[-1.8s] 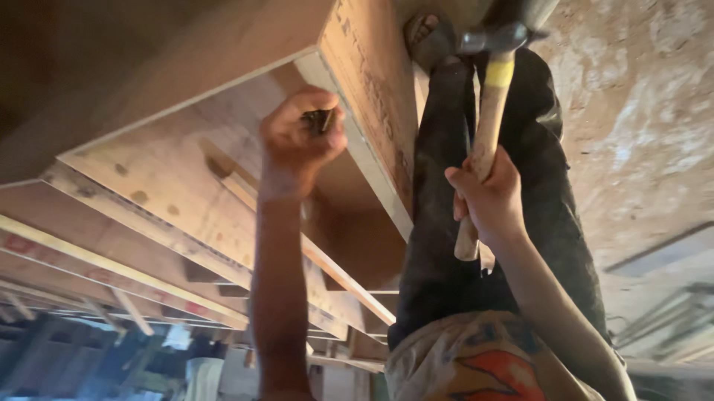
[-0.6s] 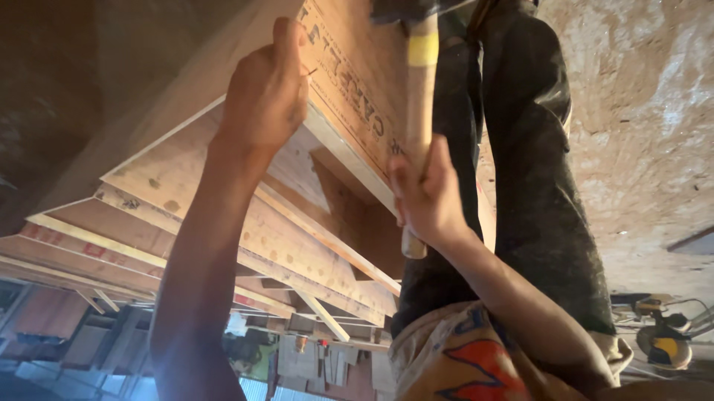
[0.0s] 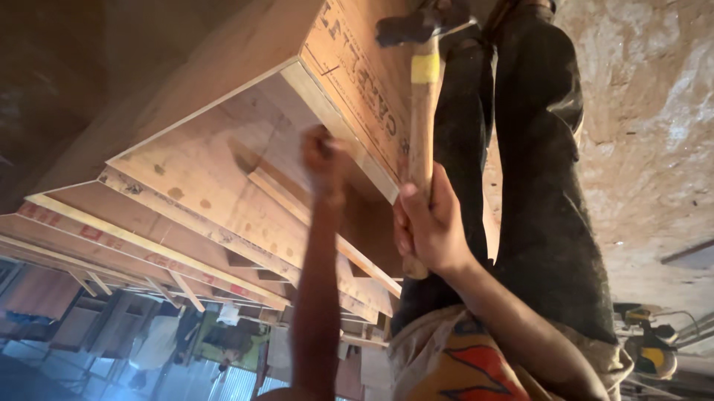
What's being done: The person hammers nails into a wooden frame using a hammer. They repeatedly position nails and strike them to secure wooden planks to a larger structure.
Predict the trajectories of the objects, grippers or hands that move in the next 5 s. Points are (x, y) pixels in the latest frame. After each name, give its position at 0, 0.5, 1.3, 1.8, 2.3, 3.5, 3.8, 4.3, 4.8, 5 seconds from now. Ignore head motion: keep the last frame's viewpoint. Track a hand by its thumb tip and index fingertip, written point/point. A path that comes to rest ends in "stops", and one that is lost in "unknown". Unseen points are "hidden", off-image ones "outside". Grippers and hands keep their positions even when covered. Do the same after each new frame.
wooden-handled hammer with yellow tape: (423, 117) (463, 112) (380, 134) (446, 118) (444, 101) (534, 158) (554, 166) (533, 169) stops
left hand: (335, 131)/(326, 126) (387, 148)/(367, 140) (389, 146)/(371, 136) (388, 146)/(369, 138) (390, 143)/(371, 135) (359, 241)/(375, 227) (384, 240)/(381, 219) (388, 210)/(389, 192) (370, 192)/(367, 186) (363, 171)/(363, 159)
right hand: (406, 187)/(400, 177) (444, 176)/(428, 174) (381, 191)/(380, 190) (415, 173)/(392, 177) (417, 166)/(409, 162) (533, 198)/(520, 202) (549, 202)/(533, 205) (524, 204)/(510, 208) stops

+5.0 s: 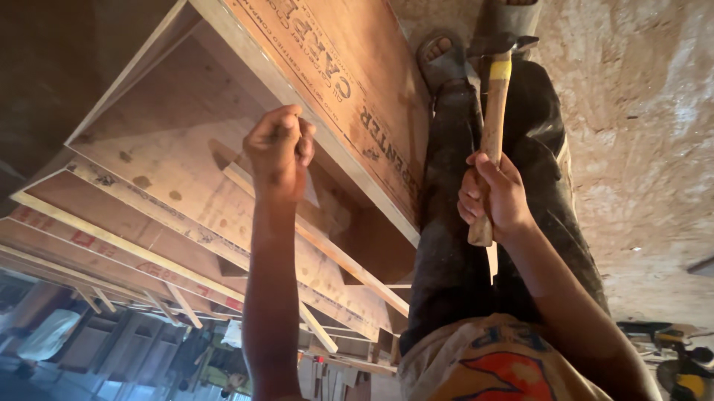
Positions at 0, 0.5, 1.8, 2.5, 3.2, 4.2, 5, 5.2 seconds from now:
wooden-handled hammer with yellow tape: (494, 114) (481, 112) (440, 105) (443, 116) (383, 135) (426, 116) (458, 122) (389, 147)
thin metal nail: hidden (314, 125) (322, 100) (329, 136) (325, 87) (322, 98) stops
left hand: (293, 118)/(297, 108) (302, 126)/(301, 118) (318, 92)/(307, 86) (317, 132)/(326, 124) (316, 98)/(325, 86) (286, 120)/(291, 119) (397, 180)/(391, 177) (393, 177)/(391, 177)
right hand: (483, 153)/(472, 161) (469, 151)/(460, 158) (423, 167)/(423, 170) (432, 168)/(429, 171) (381, 195)/(388, 199) (418, 180)/(418, 180) (420, 173)/(420, 166) (392, 208)/(401, 210)

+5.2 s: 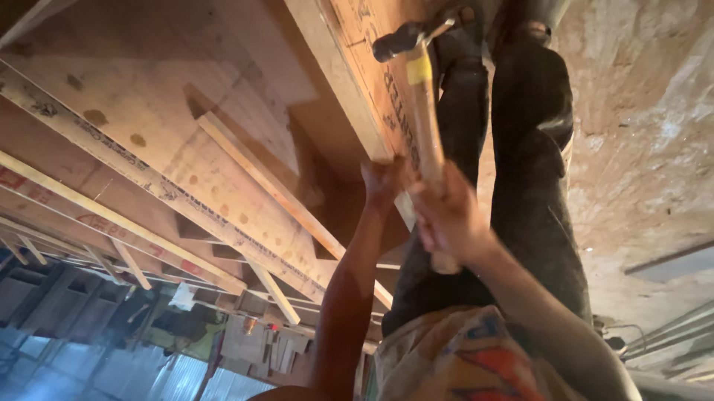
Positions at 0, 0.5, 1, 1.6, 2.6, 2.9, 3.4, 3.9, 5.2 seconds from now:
wooden-handled hammer with yellow tape: (425, 117) (499, 100) (607, 161) (510, 80) (517, 148) (490, 178) (487, 187) (486, 181) (470, 184)
thin metal nail: hidden hidden hidden hidden hidden (403, 216) (401, 173) (400, 135) (393, 131)
left hand: (402, 154)/(399, 153) (403, 159)/(400, 162) (403, 159)/(402, 160) (399, 161)/(401, 158) (359, 202)/(365, 195) (371, 222)/(380, 220) (381, 206)/(390, 188) (399, 144)/(395, 142) (421, 201)/(414, 182)
right hand: (419, 188)/(425, 190) (450, 183)/(437, 200) (476, 172)/(458, 185) (455, 153)/(427, 169) (503, 194)/(504, 200) (478, 217)/(480, 222) (470, 224)/(472, 228) (464, 220)/(466, 223) (459, 237)/(455, 231)

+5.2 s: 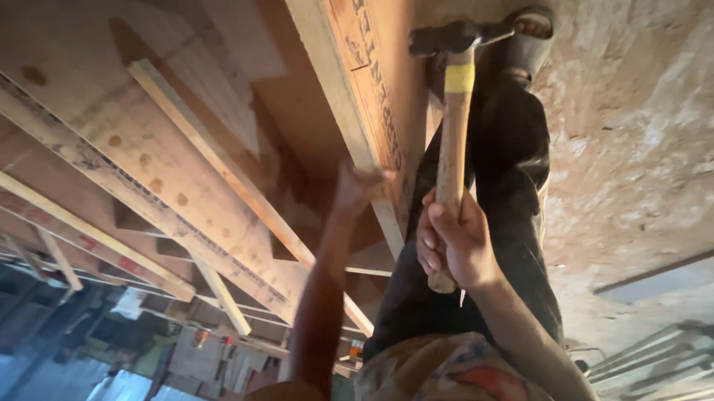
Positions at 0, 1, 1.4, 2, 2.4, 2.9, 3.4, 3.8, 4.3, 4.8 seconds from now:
wooden-handled hammer with yellow tape: (454, 134) (625, 197) (550, 155) (483, 130) (468, 181) (522, 181) (511, 214) (530, 224) (506, 228) (456, 214)
thin metal nail: hidden hidden hidden hidden hidden hidden (394, 263) (398, 238) (403, 212) (397, 164)
left hand: (391, 174)/(384, 152) (390, 164)/(386, 160) (390, 165)/(387, 161) (394, 166)/(390, 161) (383, 166)/(384, 154) (304, 193)/(311, 188) (372, 268)/(385, 264) (407, 241)/(423, 232) (402, 218)/(402, 204) (386, 173)/(398, 170)
right hand: (437, 205)/(431, 201) (478, 212)/(460, 204) (417, 216)/(415, 231) (438, 195)/(423, 213) (466, 228)/(452, 234) (520, 218)/(503, 227) (512, 247)/(498, 253) (523, 252)/(511, 258) (497, 253)/(489, 261) (441, 259)/(443, 263)

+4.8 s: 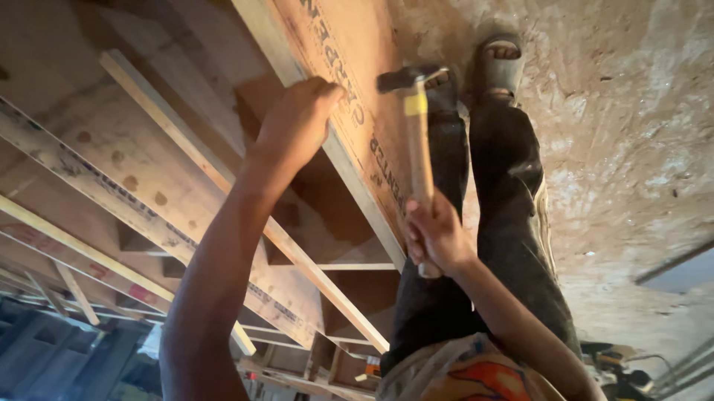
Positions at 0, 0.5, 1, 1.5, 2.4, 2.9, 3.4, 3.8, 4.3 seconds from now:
wooden-handled hammer with yellow tape: (419, 147) (387, 153) (426, 133) (423, 147) (434, 135) (500, 109) (408, 145) (460, 119) (443, 116)
left hand: (329, 105)/(341, 98) (329, 96)/(319, 85) (324, 95)/(322, 87) (390, 188)/(378, 174) (385, 186)/(376, 175) stops
right hand: (408, 201)/(415, 210) (388, 208)/(394, 217) (415, 193)/(418, 199) (420, 199)/(417, 205) (430, 187)/(420, 213) (486, 166)/(462, 176) (434, 179)/(412, 201) (431, 186)/(426, 189) (439, 181)/(432, 187)

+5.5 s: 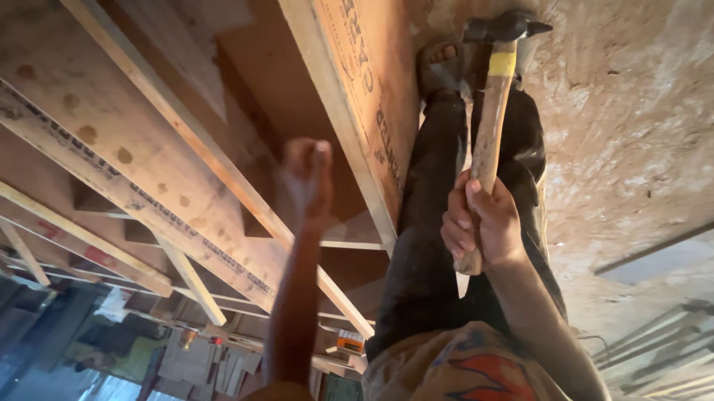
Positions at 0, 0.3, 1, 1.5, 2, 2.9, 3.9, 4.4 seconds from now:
wooden-handled hammer with yellow tape: (491, 120) (474, 132) (467, 137) (445, 132) (434, 124) (478, 115) (442, 133) (416, 144)
thin metal nail: hidden hidden (362, 58) (362, 55) (364, 38) (354, 63) stops
left hand: (332, 142)/(323, 143) (341, 75)/(344, 65) (354, 59)/(340, 55) (360, 63)/(363, 51) (343, 53)/(354, 43) (345, 55)/(343, 41) (395, 202)/(388, 184) (394, 197)/(389, 188)
right hand: (478, 180)/(462, 186) (460, 187)/(450, 193) (451, 191)/(444, 203) (431, 193)/(428, 203) (424, 189)/(421, 201) (441, 181)/(433, 193) (436, 196)/(423, 199) (417, 205)/(411, 206)

